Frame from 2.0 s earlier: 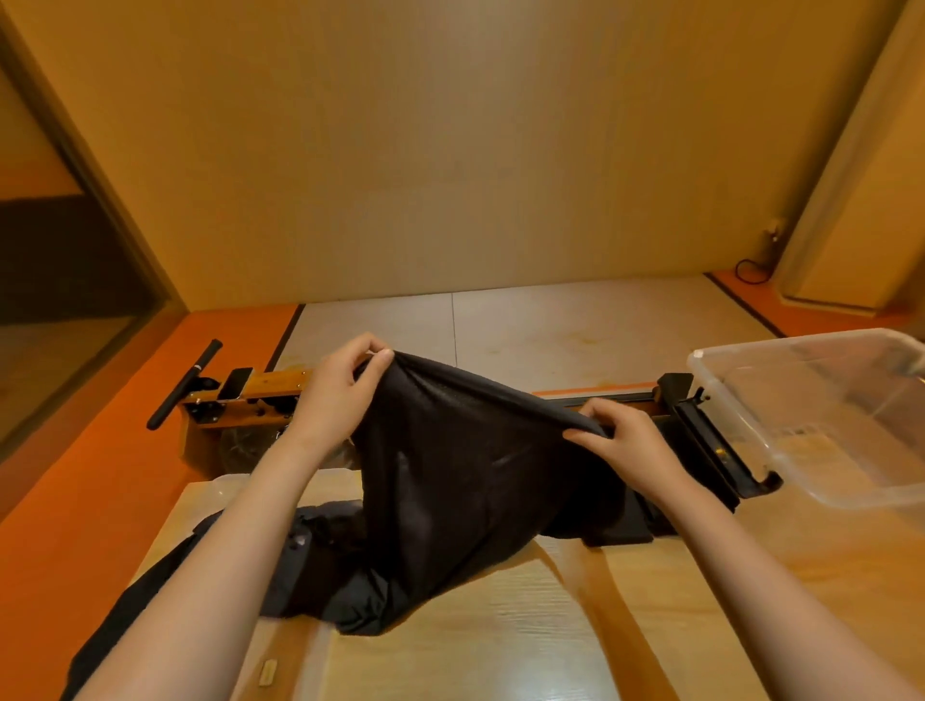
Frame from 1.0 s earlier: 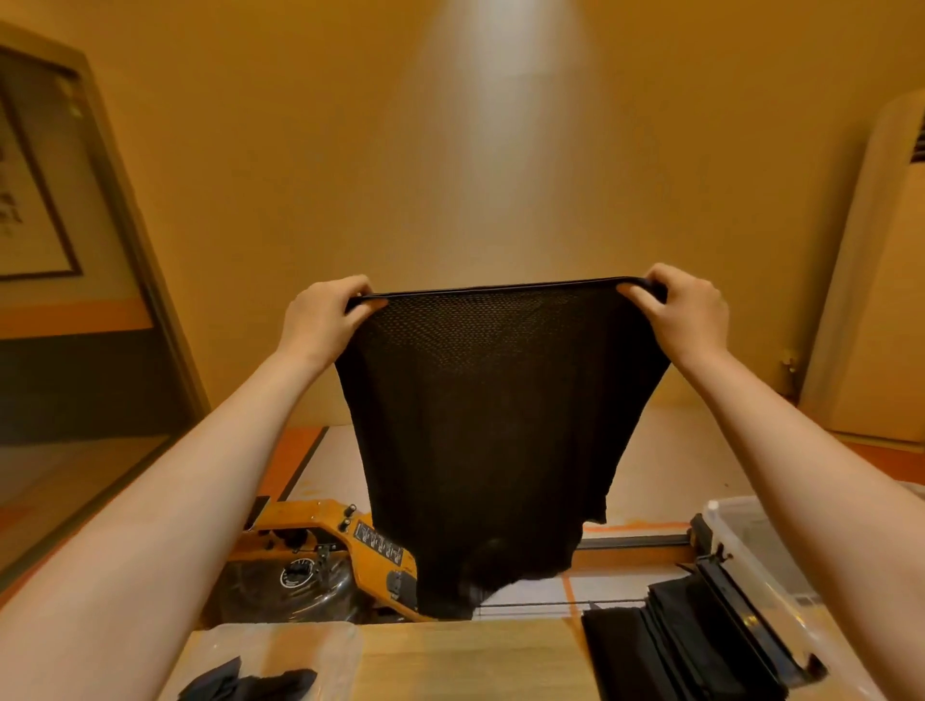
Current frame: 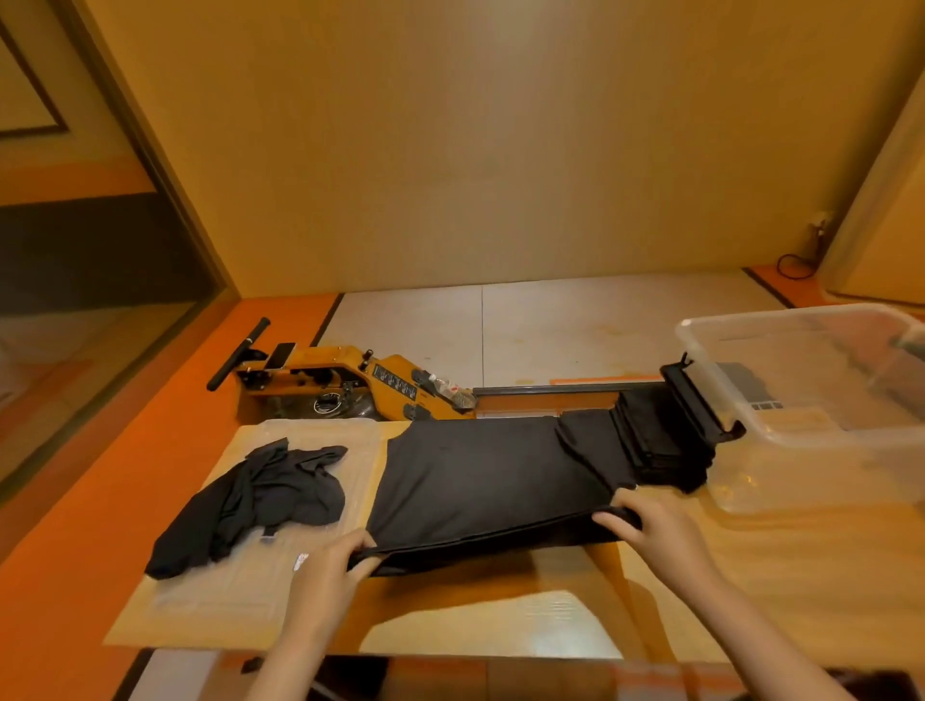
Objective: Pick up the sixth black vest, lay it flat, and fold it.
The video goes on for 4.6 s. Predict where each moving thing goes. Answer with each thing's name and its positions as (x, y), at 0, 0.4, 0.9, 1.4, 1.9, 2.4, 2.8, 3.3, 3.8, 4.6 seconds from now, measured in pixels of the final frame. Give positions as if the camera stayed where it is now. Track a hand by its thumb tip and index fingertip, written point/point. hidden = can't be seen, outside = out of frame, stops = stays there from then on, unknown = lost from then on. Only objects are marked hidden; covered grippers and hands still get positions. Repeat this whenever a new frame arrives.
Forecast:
black sleeveless vest: (491, 489) (462, 586) (437, 631) (448, 572) (462, 376) (436, 196) (418, 331) (415, 538) (408, 606) (412, 649)
left hand: (380, 559)/(374, 567) (318, 685)/(326, 692) outside (266, 520)/(276, 512) (308, 268)/(311, 267) (234, 92)/(234, 84) (235, 309)/(238, 299) (238, 594)/(240, 591) (206, 697)/(211, 689) outside
right hand: (595, 517)/(616, 530) (607, 682)/(617, 695) outside (643, 501)/(648, 497) (617, 233)/(607, 233) (651, 26)/(637, 24) (631, 260)/(616, 254) (638, 552)/(619, 548) (668, 676)/(655, 669) outside

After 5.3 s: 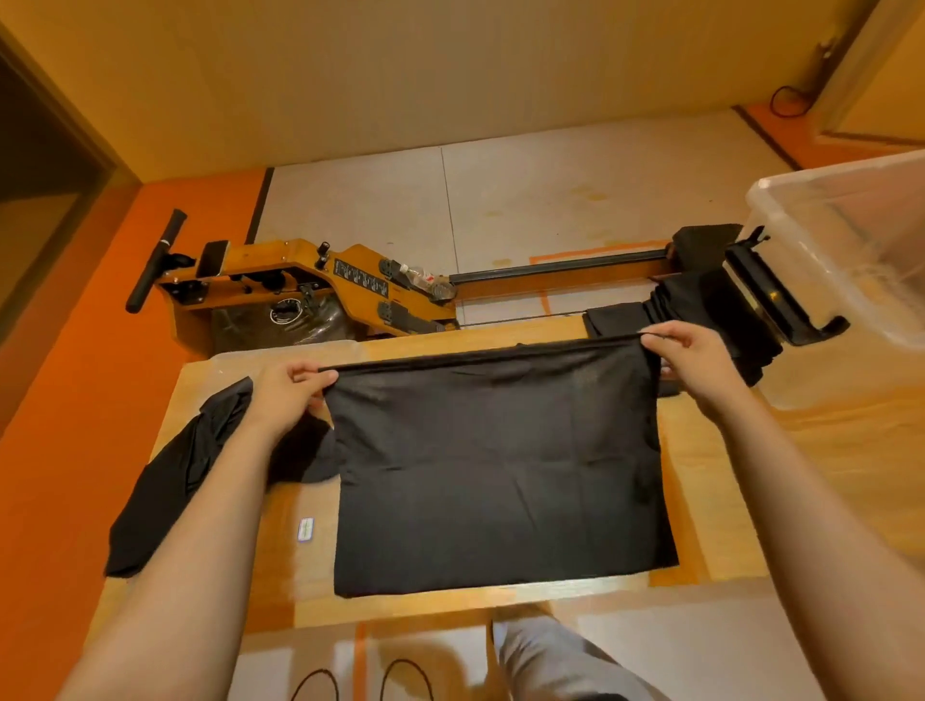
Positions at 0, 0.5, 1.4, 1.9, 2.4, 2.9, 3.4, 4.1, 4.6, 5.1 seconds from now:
black sleeveless vest: (500, 470) (491, 437) (495, 443) (492, 454) (490, 490) (397, 560) (264, 494) (520, 445) (518, 445) (506, 463)
left hand: (333, 377)/(331, 375) (392, 494)/(359, 464) (345, 534)/(339, 554) (314, 523)/(317, 509) (187, 432)/(193, 417) outside outside (524, 416)/(500, 374) (488, 539)/(470, 500) (412, 564)/(384, 557)
right hand: (645, 338)/(633, 335) (600, 471)/(610, 433) (660, 493)/(663, 506) (684, 494)/(672, 469) (785, 390)/(767, 376) (696, 399)/(673, 412) (490, 424)/(470, 437) (653, 485)/(659, 463) (568, 526)/(574, 509) (629, 547)/(650, 539)

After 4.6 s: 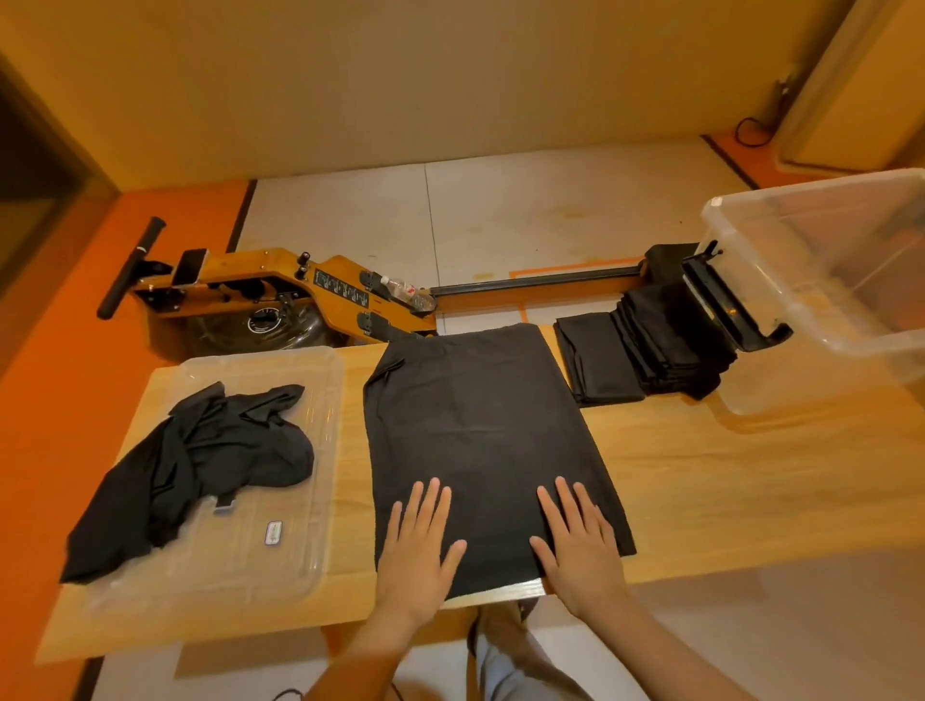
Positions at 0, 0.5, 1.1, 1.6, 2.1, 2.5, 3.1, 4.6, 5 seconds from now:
black sleeveless vest: (488, 451) (475, 468) (477, 476) (477, 531) (472, 484) (464, 439) (464, 432) (464, 423) (474, 413)
left hand: (457, 544)/(440, 506) (379, 570)/(351, 564) (375, 574)/(365, 575) (353, 647)/(331, 629) (340, 558)/(345, 547) (336, 413)/(337, 410) (325, 363)/(326, 362) (377, 376)/(376, 371) (404, 375)/(384, 352)
right hand: (535, 530)/(542, 513) (594, 549)/(615, 542) (606, 545)/(610, 544) (621, 619)/(619, 596) (611, 529)/(592, 524) (553, 407)/(547, 408) (550, 413)/(552, 402) (541, 360)/(547, 350) (528, 346)/(537, 331)

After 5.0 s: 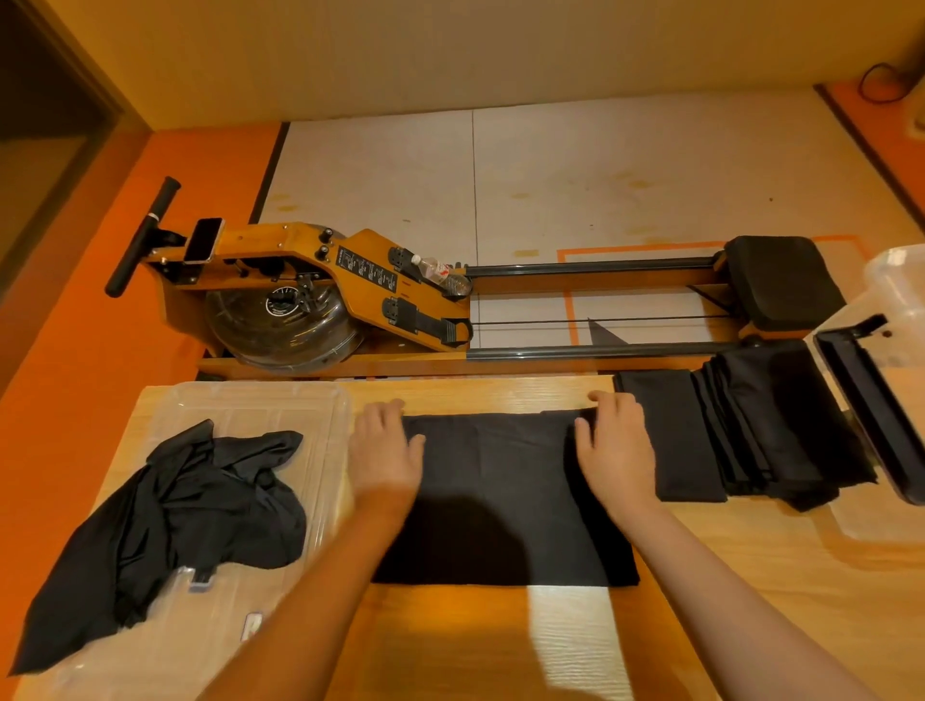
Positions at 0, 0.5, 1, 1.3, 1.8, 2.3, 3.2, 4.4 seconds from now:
black sleeveless vest: (502, 499) (488, 509) (494, 516) (493, 541) (509, 586) (507, 618) outside (491, 574)
left hand: (420, 437)/(398, 403) (445, 461)/(445, 412) (493, 569)/(481, 514) (481, 630)/(489, 564) outside/(472, 694) outside outside outside/(466, 648)
right hand: (579, 417)/(592, 395) (534, 540)/(559, 497) (517, 550)/(527, 505) (523, 649)/(536, 585) outside/(569, 663) outside/(587, 681) outside outside/(506, 650)

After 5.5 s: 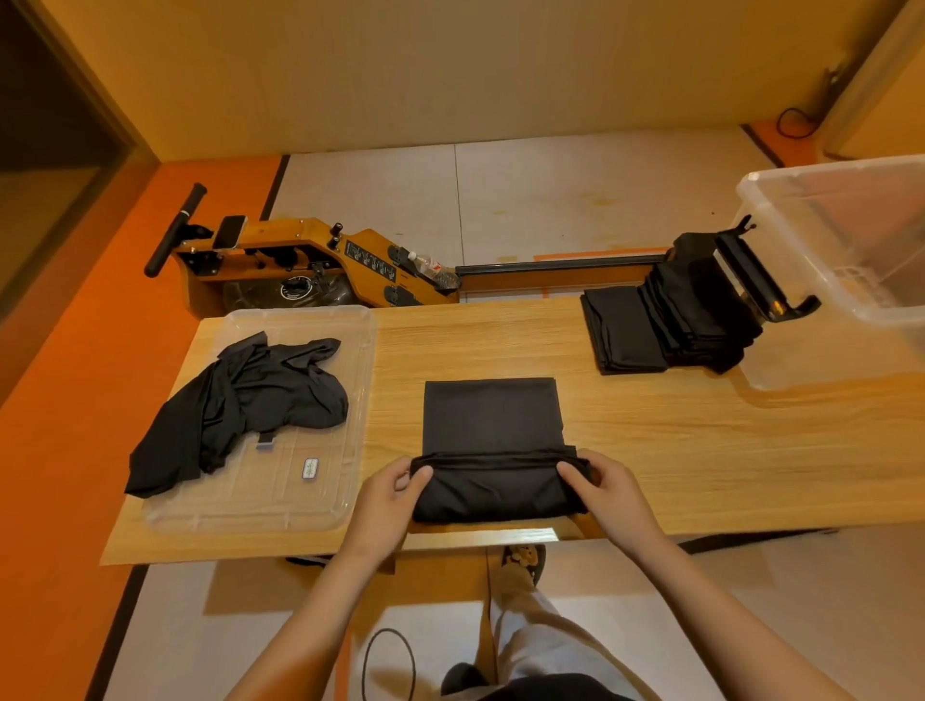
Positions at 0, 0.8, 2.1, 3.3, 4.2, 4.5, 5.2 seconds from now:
black sleeveless vest: (496, 455) (493, 427) (479, 423) (497, 467) (492, 446) (488, 454) (486, 462)
left hand: (428, 468)/(440, 465) (426, 384)/(423, 383) (489, 491)/(475, 455) (458, 467)/(467, 463) (448, 419)/(427, 399) (479, 447)/(467, 427) (476, 447)/(471, 404)
right hand: (558, 465)/(551, 469) (552, 383)/(556, 371) (493, 464)/(491, 430) (528, 464)/(529, 466) (530, 403)/(537, 396) (491, 443)/(486, 425) (498, 462)/(492, 442)

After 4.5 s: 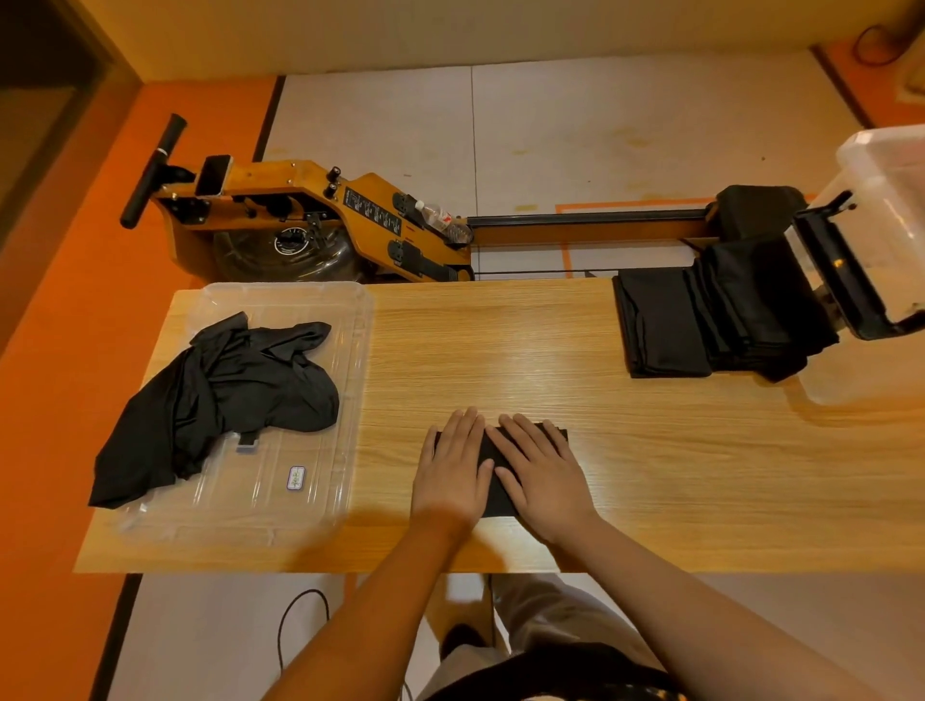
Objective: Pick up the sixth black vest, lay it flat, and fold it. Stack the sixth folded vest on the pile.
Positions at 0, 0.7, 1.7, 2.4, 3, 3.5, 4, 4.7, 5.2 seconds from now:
black sleeveless vest: (496, 468) (492, 482) (520, 546) (540, 446) (540, 445) (596, 396) (683, 309) (690, 296) (679, 306)
left hand: (485, 461)/(473, 432) (482, 463)/(479, 412) (503, 509)/(500, 491) (526, 462)/(522, 422) (507, 428)/(469, 395) (554, 369)/(540, 365) (654, 268)/(629, 258) (636, 282)/(623, 256) (417, 367)/(394, 333)
right hand: (499, 459)/(495, 432) (506, 482)/(501, 454) (549, 515)/(564, 506) (546, 461)/(547, 429) (566, 435)/(572, 397) (624, 399)/(630, 400) (697, 351)/(719, 355) (661, 339)/(674, 316) (555, 345)/(570, 301)

